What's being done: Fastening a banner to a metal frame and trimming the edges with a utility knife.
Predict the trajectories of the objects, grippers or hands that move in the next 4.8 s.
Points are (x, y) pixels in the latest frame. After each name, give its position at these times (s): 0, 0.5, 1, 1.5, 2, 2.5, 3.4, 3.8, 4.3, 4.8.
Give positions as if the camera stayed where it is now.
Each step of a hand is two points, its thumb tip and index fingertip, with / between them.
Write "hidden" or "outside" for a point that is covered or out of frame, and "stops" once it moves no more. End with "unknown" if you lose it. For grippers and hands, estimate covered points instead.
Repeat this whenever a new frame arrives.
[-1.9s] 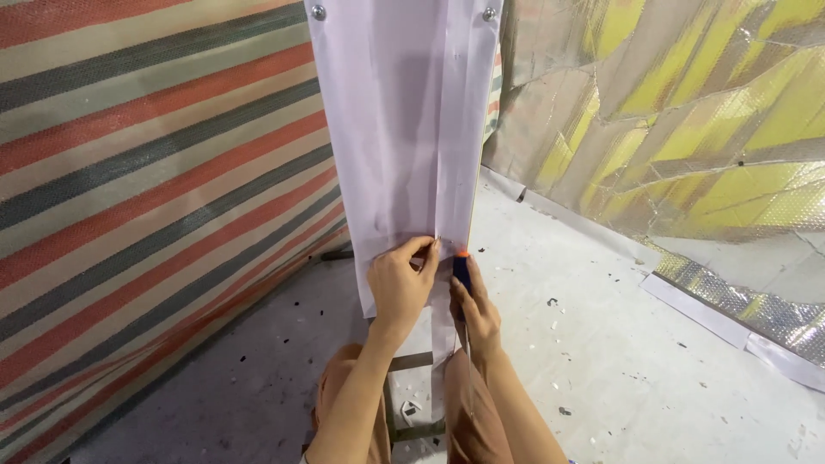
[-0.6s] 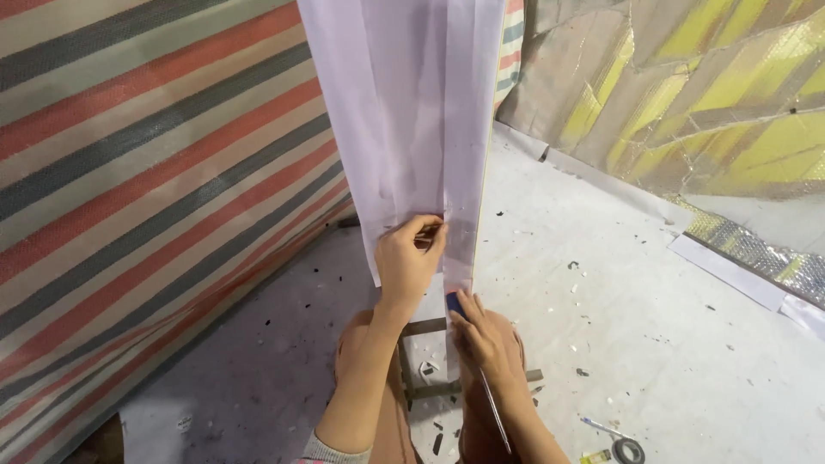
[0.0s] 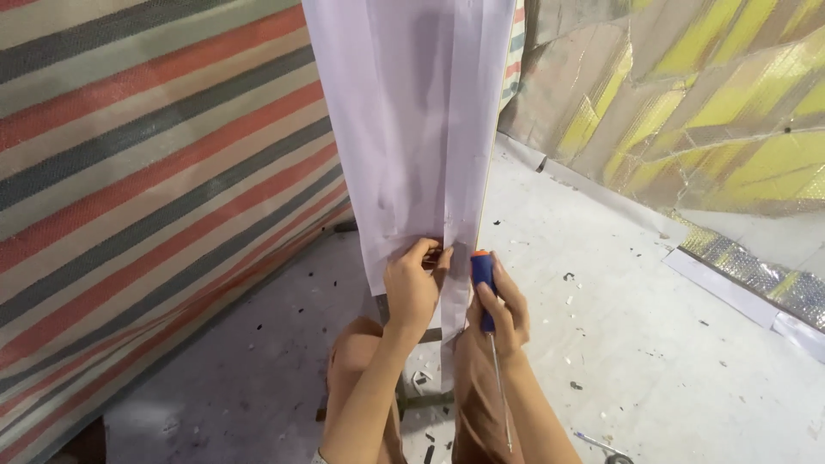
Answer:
blue and orange screwdriver: (489, 322) (481, 314) (485, 326) (471, 326) (473, 334) (469, 339) (478, 336) (465, 335) (483, 349) (475, 336)
left hand: (450, 249)/(441, 251) (443, 261)/(435, 261) (451, 283)/(439, 272) (455, 288)/(441, 269) (450, 293)/(434, 272) (452, 293)/(435, 269) (460, 285)/(446, 264) (461, 283)/(443, 260) (450, 290)/(450, 286) (449, 291)/(449, 286)
right hand: (473, 284)/(475, 274) (472, 283)/(473, 273) (481, 292)/(478, 306) (469, 305)/(466, 298) (469, 310)/(468, 305) (457, 302)/(460, 314) (475, 298)/(476, 311) (452, 297)/(462, 295) (468, 320)/(475, 320) (462, 309)/(469, 313)

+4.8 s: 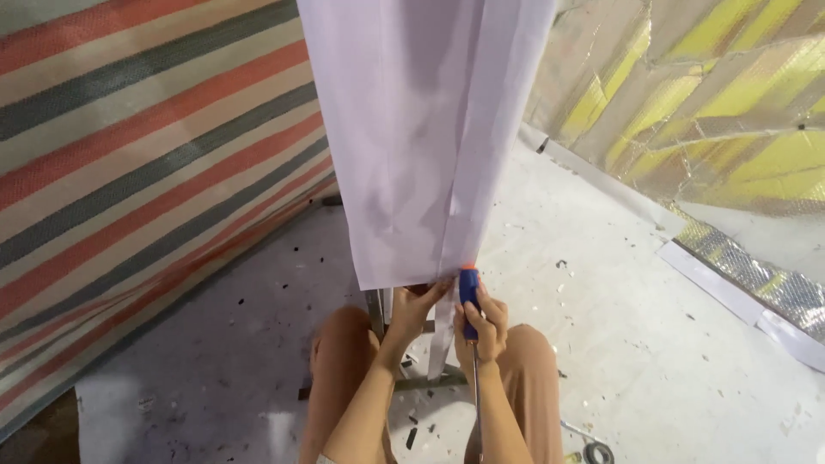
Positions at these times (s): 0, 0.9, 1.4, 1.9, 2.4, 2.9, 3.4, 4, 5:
blue and orange screwdriver: (472, 335) (478, 328) (485, 326) (478, 328) (487, 355) (491, 326) (497, 328) (435, 375) (483, 350)
left hand: (446, 285)/(446, 278) (450, 281)/(449, 266) (454, 279)/(442, 260) (450, 281)/(445, 264) (445, 277)/(445, 265) (457, 273)/(446, 255) (462, 293)/(447, 286) (443, 306)/(432, 314) (440, 316)/(424, 333)
right hand: (460, 306)/(467, 311) (464, 289)/(472, 295) (469, 289)/(477, 297) (465, 298)/(484, 298) (493, 319)/(486, 336) (493, 291)/(492, 302) (488, 316)/(491, 310) (441, 343)/(443, 356) (471, 350)/(465, 359)

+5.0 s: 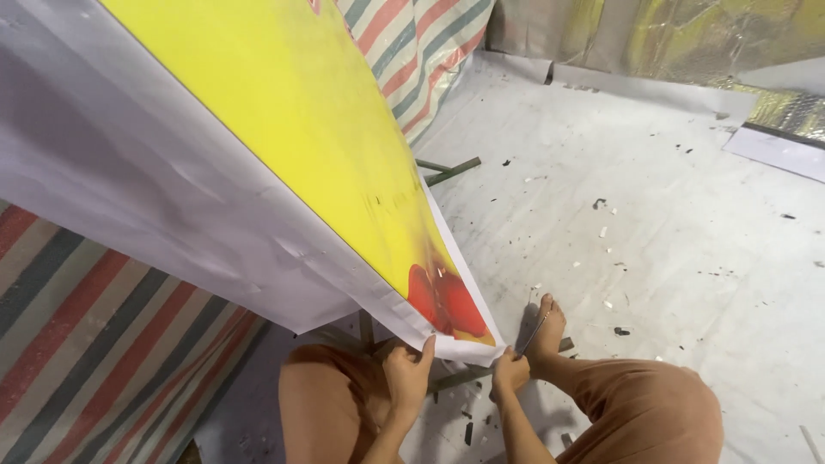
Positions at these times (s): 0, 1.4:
blue and orange screwdriver: (526, 343) (446, 360)
left hand: (432, 340)/(419, 363) (433, 338)/(451, 338)
right hand: (512, 347)/(509, 357) (440, 398)/(450, 376)

